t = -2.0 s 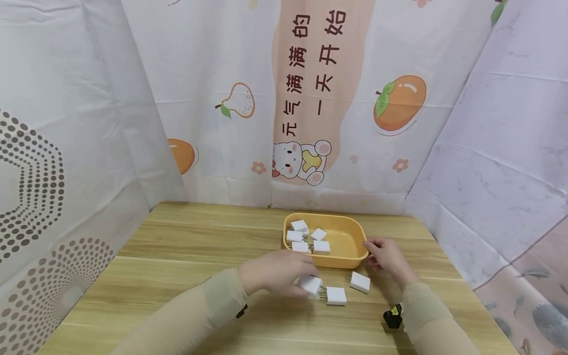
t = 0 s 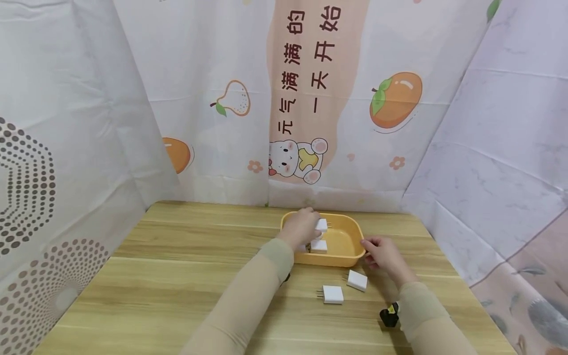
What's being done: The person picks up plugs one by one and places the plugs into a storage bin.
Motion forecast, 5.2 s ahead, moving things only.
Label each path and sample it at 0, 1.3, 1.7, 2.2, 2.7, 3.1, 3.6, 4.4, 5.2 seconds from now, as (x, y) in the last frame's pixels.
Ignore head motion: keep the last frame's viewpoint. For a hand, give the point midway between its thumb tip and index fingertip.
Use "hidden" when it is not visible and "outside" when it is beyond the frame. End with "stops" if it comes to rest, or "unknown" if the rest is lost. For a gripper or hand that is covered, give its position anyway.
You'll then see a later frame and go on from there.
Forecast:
white plug adapter: (320, 225) (326, 239) stops
left hand: (326, 228) (324, 231) (320, 221) (301, 213) (287, 223) (288, 230) stops
right hand: (366, 245) (367, 244) (367, 244) (367, 244) (367, 244) (367, 244) (367, 244) (382, 228) (362, 243)

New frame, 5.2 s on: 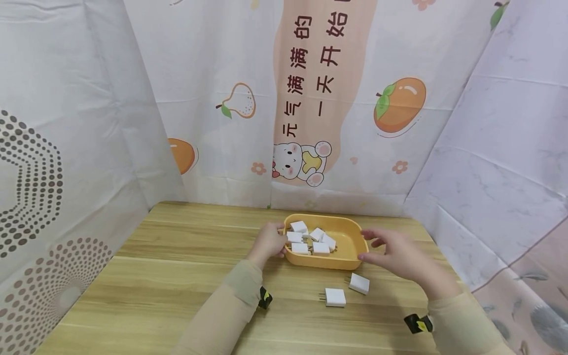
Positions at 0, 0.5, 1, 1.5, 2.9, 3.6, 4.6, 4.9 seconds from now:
white plug adapter: (335, 298) (335, 298) (335, 298) (335, 298) (334, 296) (335, 292) (342, 261) (346, 251)
right hand: (365, 246) (361, 260) (352, 274) (341, 293) (339, 306) (340, 302) (347, 268) (352, 261)

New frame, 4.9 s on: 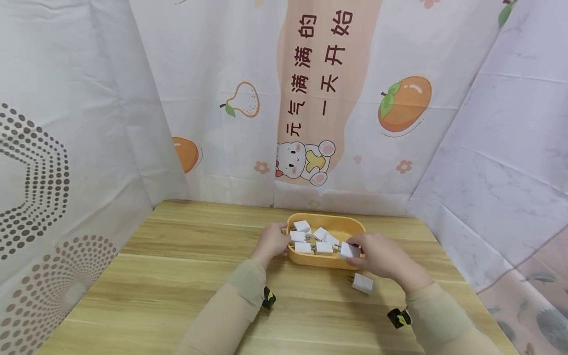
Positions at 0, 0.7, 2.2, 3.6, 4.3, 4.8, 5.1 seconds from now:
white plug adapter: (350, 250) (358, 226) (348, 244) stops
right hand: (356, 261) (364, 233) (362, 232) (371, 232) (379, 250) (378, 274) (374, 284)

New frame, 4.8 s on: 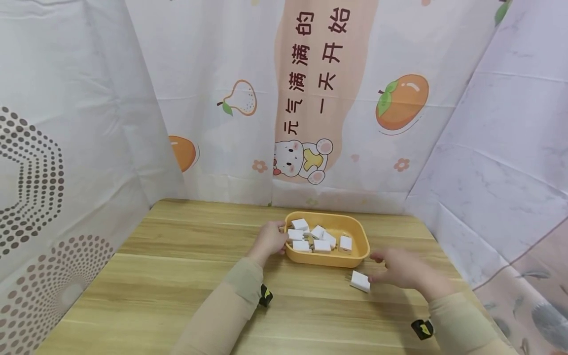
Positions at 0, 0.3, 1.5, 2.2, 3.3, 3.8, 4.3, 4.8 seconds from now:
white plug adapter: (360, 281) (360, 281) (359, 281) (359, 281) (364, 260) (365, 251) (361, 241) (357, 232)
right hand: (376, 272) (372, 282) (363, 287) (365, 289) (369, 270) (368, 260) (364, 248) (363, 240)

